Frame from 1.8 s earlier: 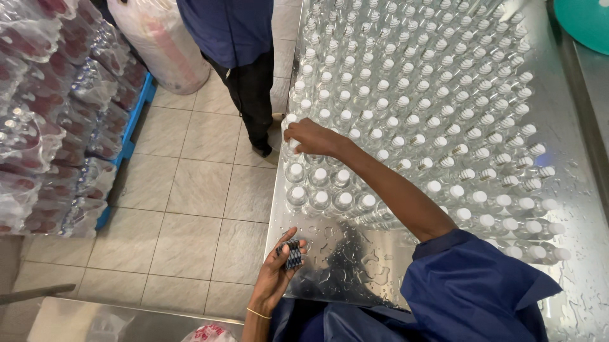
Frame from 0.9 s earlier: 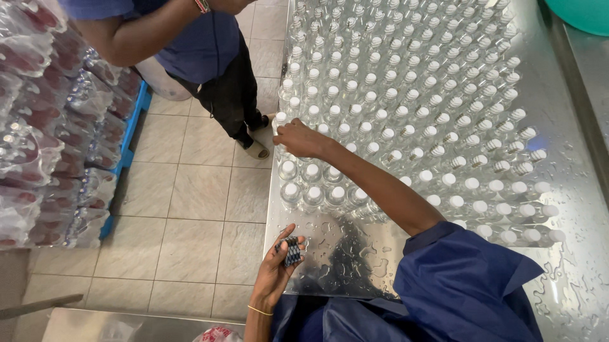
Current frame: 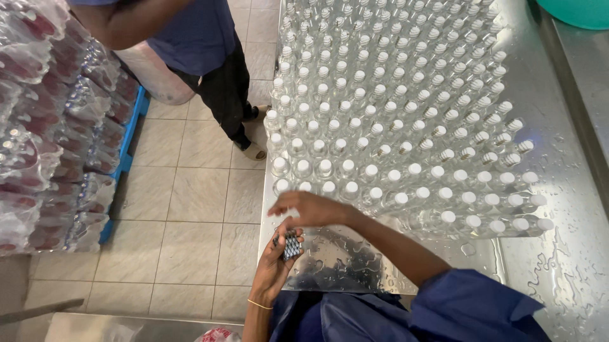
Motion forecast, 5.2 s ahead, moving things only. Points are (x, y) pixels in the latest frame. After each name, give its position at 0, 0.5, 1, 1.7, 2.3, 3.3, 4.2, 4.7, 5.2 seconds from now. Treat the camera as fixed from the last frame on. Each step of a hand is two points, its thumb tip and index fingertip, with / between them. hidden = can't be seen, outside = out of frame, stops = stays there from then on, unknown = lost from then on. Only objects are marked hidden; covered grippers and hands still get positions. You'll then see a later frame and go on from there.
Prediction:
stack of printed plastic cap seals: (291, 245) (321, 256) (325, 262) (296, 258) (296, 250) (301, 248) (350, 266) (365, 266) (330, 260)
clear plastic cap seal: hidden hidden (337, 241) (276, 157) (279, 162) hidden hidden hidden hidden
left hand: (283, 237)/(291, 222) (321, 248)/(325, 232) (328, 253)/(334, 238) (292, 251)/(298, 233) (292, 240)/(299, 226) (299, 237)/(309, 224) (354, 261)/(355, 241) (370, 262)/(368, 242) (330, 251)/(332, 233)
right hand: (279, 228)/(269, 217) (324, 244)/(317, 235) (329, 245)/(325, 236) (273, 156)/(268, 154) (278, 169)/(282, 169) (408, 158)/(466, 152) (362, 262)/(359, 250) (377, 258)/(371, 244) (342, 240)/(335, 231)

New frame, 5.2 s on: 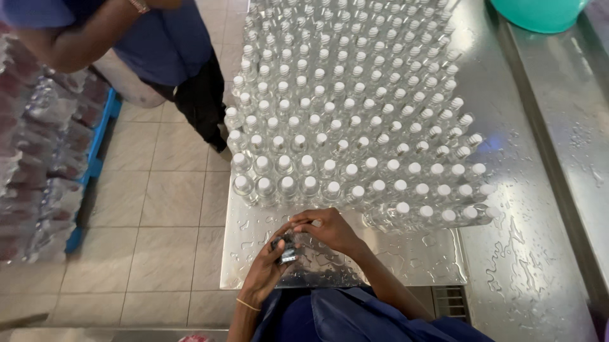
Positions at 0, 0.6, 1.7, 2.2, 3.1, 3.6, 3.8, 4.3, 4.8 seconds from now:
stack of printed plastic cap seals: (286, 250) (277, 244) (274, 249) (258, 249) (264, 244) (266, 243) (267, 241) (288, 244) (296, 248)
clear plastic cap seal: (303, 226) (307, 210) (294, 167) (259, 151) (263, 159) (264, 162) hidden hidden hidden
left hand: (284, 241)/(290, 225) (275, 236)/(284, 220) (272, 240)/(281, 224) (255, 240)/(264, 225) (260, 236)/(271, 221) (261, 233)/(273, 220) (263, 232)/(272, 217) (289, 234)/(297, 225) (295, 239)/(303, 224)
right hand: (295, 229)/(289, 220) (310, 210)/(313, 181) (296, 170)/(290, 160) (259, 151)/(254, 147) (271, 161)/(260, 156) (267, 169)/(259, 158) (266, 172)/(260, 156) (290, 236)/(284, 226) (301, 230)/(298, 223)

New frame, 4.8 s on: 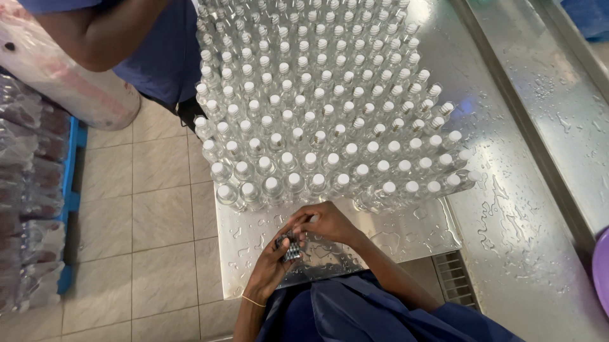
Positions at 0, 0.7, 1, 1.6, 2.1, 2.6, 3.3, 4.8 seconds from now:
stack of printed plastic cap seals: (291, 248) (271, 251) (272, 249) (274, 241) (293, 242) (279, 247) (280, 245) (285, 247)
clear plastic cap seal: (302, 223) (260, 158) (265, 162) (261, 162) hidden hidden hidden hidden
left hand: (288, 240)/(294, 222) (265, 245)/(270, 228) (267, 240)/(273, 225) (267, 234)/(272, 218) (289, 232)/(293, 215) (274, 240)/(278, 223) (275, 237)/(279, 222) (281, 238)/(285, 223)
right hand: (292, 230)/(288, 224) (262, 158)/(255, 152) (267, 167)/(268, 167) (271, 204)/(270, 192) (289, 232)/(286, 217) (286, 164)/(283, 156) (288, 164)/(288, 151) (308, 148)/(305, 139)

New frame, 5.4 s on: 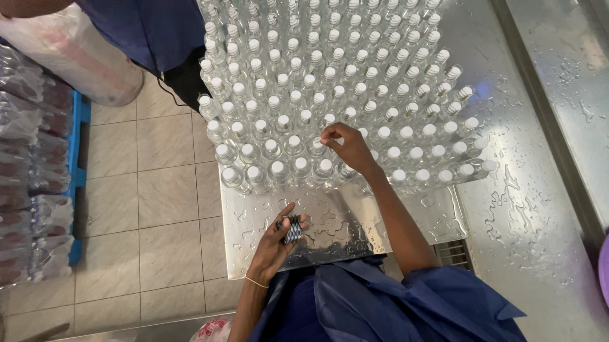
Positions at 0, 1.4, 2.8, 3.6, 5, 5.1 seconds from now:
stack of printed plastic cap seals: (292, 229) (289, 228) (304, 228) (289, 230) (272, 225) (273, 225)
clear plastic cap seal: hidden hidden (333, 153) (335, 128) (341, 139) (338, 141)
left hand: (288, 220)/(294, 206) (285, 219)/(291, 204) (302, 220)/(307, 205) (285, 220)/(292, 206) (268, 214)/(278, 202) (269, 214)/(280, 203)
right hand: (320, 141)/(322, 135) (318, 148)/(317, 132) (330, 158)/(327, 150) (337, 130)/(331, 122) (343, 142)/(337, 132) (339, 146)/(337, 134)

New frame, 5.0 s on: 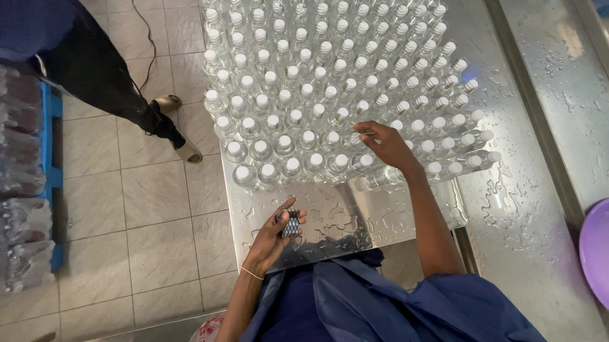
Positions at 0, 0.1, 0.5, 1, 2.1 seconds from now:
stack of printed plastic cap seals: (290, 223) (292, 224) (309, 220) (355, 236) (356, 267)
left hand: (287, 213)/(295, 200) (289, 213)/(296, 200) (307, 210)/(312, 196) (351, 230)/(345, 210) (350, 265)/(345, 246)
right hand: (362, 138)/(355, 128) (358, 142)/(355, 130) (356, 146)/(356, 125) (358, 143)/(347, 129) (352, 242)/(342, 219)

